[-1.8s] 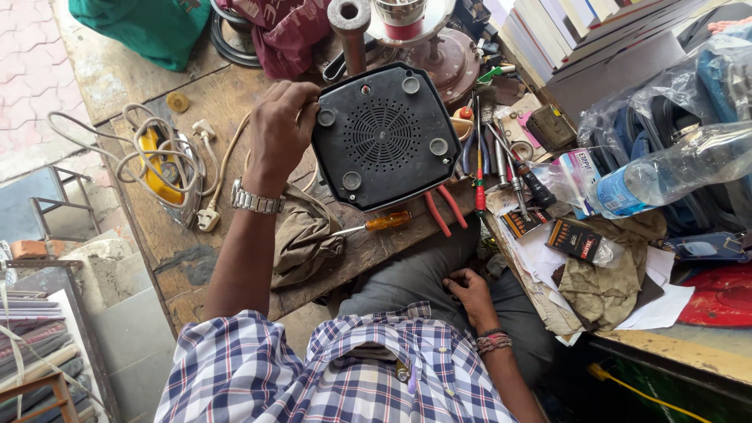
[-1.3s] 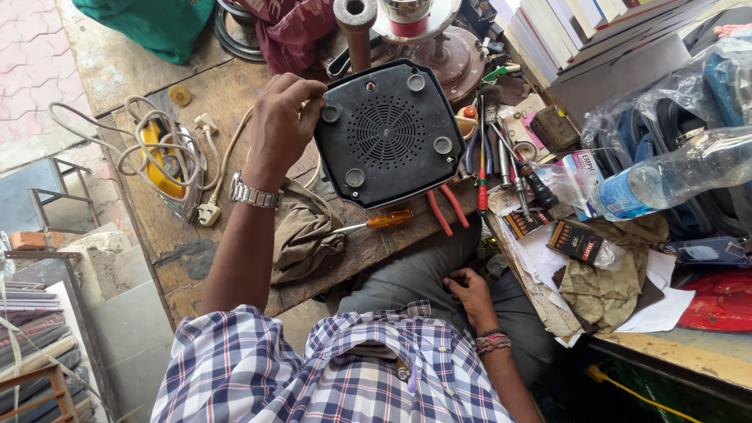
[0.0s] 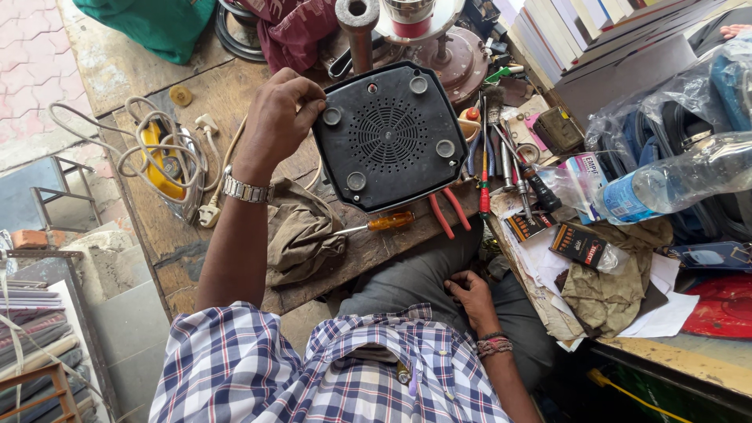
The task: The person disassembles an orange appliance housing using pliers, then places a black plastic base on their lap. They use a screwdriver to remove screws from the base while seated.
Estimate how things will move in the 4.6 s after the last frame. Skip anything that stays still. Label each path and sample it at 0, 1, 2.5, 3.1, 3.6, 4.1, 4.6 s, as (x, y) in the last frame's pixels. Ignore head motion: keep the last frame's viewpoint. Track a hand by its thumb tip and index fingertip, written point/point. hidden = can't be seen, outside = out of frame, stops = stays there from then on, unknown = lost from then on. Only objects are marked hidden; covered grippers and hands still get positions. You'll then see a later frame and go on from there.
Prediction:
orange mixer housing with black vented base: (388, 135) (389, 135) (424, 150) stops
left hand: (322, 104)/(321, 100) (326, 100)/(326, 81) (334, 175)/(329, 169) (340, 120)/(333, 121) (360, 229)/(363, 219) (408, 275)/(416, 247) (419, 210)/(365, 141)
right hand: (439, 275)/(444, 272) (440, 273)/(444, 270) (377, 251)/(380, 223) (380, 252)/(381, 225) (411, 250)/(409, 235) (426, 277)/(425, 267) (413, 132)/(411, 122)

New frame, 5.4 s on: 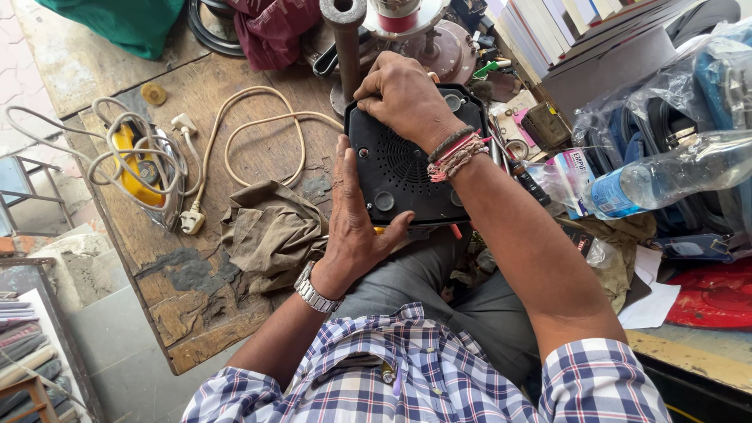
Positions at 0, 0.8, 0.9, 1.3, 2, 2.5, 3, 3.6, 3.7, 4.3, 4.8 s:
orange mixer housing with black vented base: (414, 160) (417, 147) (417, 147) (418, 149) (421, 150) (414, 152) (414, 152) (409, 139) (408, 137) (410, 139) (415, 140)
orange-handled screwdriver: (378, 230) (378, 230) (378, 230) (370, 232) (372, 248) (545, 277) (708, 176) (577, 54) (568, 55) (549, 68) (610, 65)
left hand: (410, 215)/(346, 151) (388, 200)/(354, 114) (389, 201)/(358, 114) (387, 202)/(367, 121) (389, 197)/(360, 128) (426, 293)/(440, 248) (450, 233)/(453, 209) (441, 206)/(431, 171) stops
right hand: (361, 106)/(359, 97) (392, 260)/(387, 235) (394, 256)/(387, 234) (389, 250)/(397, 226) (397, 257)/(396, 238) (614, 295)/(609, 260) (598, 171)/(590, 169) (522, 77)/(530, 75) (517, 78)/(525, 75) (500, 90)/(512, 86) (540, 83)/(548, 83)

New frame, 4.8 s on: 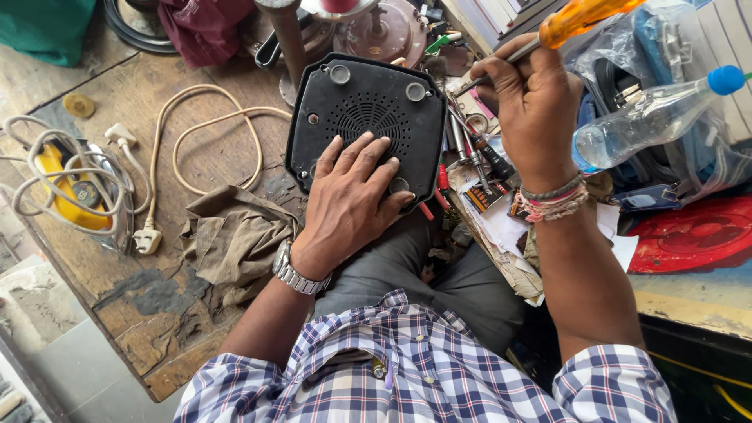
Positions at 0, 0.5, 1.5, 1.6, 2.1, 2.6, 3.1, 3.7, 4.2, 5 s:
orange-handled screwdriver: (555, 32) (522, 51) (586, 65) (571, 74) (538, 60) (498, 51) (539, 22) (495, 35) (507, 35) (564, 228)
left hand: (407, 198)/(394, 161) (409, 195)/(395, 160) (409, 200)/(395, 165) (407, 201)/(394, 165) (404, 198)/(390, 163) (401, 198)/(388, 162) (399, 198)/(385, 162) (401, 198)/(388, 162) (401, 197)/(387, 161) (422, 229)/(410, 210)
right hand: (488, 57)/(496, 56) (462, 68)/(468, 66) (505, 86)/(506, 84) (495, 95)/(497, 93) (468, 87)/(474, 87) (445, 87)/(453, 85) (471, 54)/(473, 57) (448, 63)/(455, 65) (459, 65)/(461, 66) (517, 232)/(515, 227)

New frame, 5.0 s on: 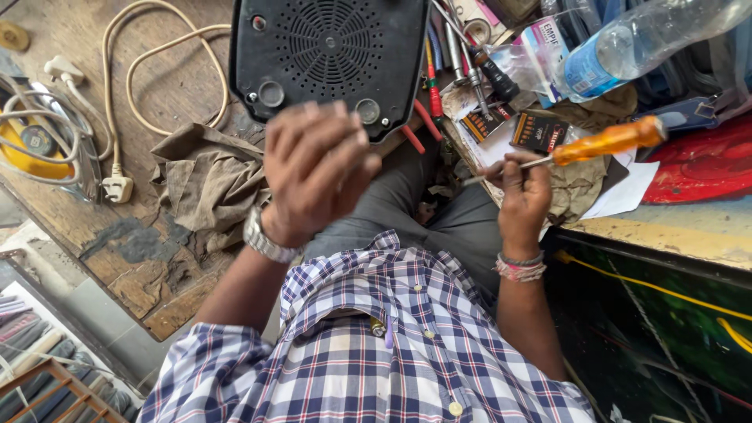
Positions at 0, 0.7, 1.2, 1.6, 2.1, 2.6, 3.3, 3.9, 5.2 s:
orange mixer housing with black vented base: (330, 42) (330, 42) (313, 21) outside stops
orange-handled screwdriver: (566, 154) (462, 156) (475, 162) (419, 184) (363, 200) (357, 211) (356, 210) (357, 210) (439, 159)
red-handled pliers: (415, 123) (415, 123) (415, 123) (415, 123) (399, 97) (394, 92) (396, 91) (381, 104) (392, 101)
left hand: (382, 162)/(367, 139) (401, 194)/(404, 183) (367, 117)/(348, 73) (357, 110)/(346, 78) (362, 208)/(349, 205) (353, 216)/(343, 211) (352, 214)/(343, 210) (355, 216)/(343, 212) (395, 178)/(387, 154)
right hand: (511, 162)/(510, 157) (470, 184)/(477, 164) (472, 183)/(478, 168) (432, 205)/(439, 192) (404, 151)/(419, 127) (393, 138)/(406, 117) (398, 126)/(410, 115) (375, 146)/(388, 132) (444, 181)/(452, 162)

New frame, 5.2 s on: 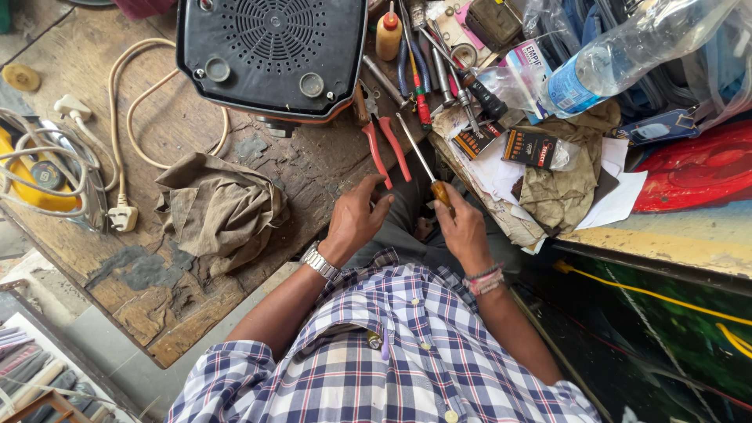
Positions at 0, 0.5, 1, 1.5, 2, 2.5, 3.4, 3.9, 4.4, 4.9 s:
orange-handled screwdriver: (432, 179) (480, 141) (438, 176) (362, 172) (329, 176) (326, 171) stops
small paintbrush: (416, 12) (416, 12) (416, 12) (416, 12) (416, 12) outside (385, 46) hidden hidden hidden
left hand: (390, 199)/(382, 176) (394, 179)/(372, 151) (414, 183)/(398, 150) (369, 179)/(363, 183) (337, 165)/(343, 182) (336, 159)/(343, 177) (331, 165)/(337, 180) stops
right hand: (438, 199)/(445, 181) (477, 159)/(488, 141) (438, 200)/(442, 176) (420, 145)/(424, 136) (426, 82)/(429, 72) outside (408, 64)/(391, 34) (353, 44)/(357, 46) (380, 55)/(376, 52) (424, 64)/(410, 58)

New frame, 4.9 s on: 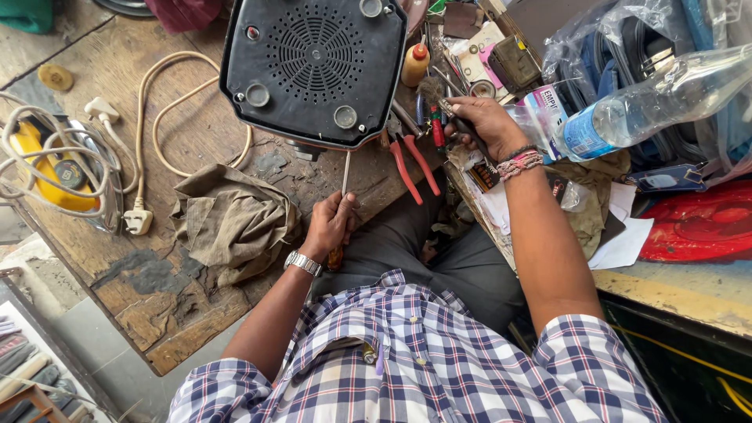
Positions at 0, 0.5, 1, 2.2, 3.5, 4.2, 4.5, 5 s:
orange mixer housing with black vented base: (316, 55) (316, 55) (316, 55) (319, 56) (302, 50) stops
orange-handled screwdriver: (343, 200) (352, 206) (433, 237) (403, 174) (548, 59) (565, 64) (565, 71) (575, 88)
left hand: (353, 193)/(357, 208) (360, 209)/(365, 218) (312, 198)/(304, 172) (290, 124)/(264, 90) (370, 111)/(378, 98) (382, 105)/(386, 97) stops
right hand: (452, 105)/(438, 97) (424, 185)/(423, 175) (414, 245)/(416, 233) (402, 189)/(410, 153) (501, 75)/outside (521, 75)/outside (521, 83)/outside (527, 90)/outside

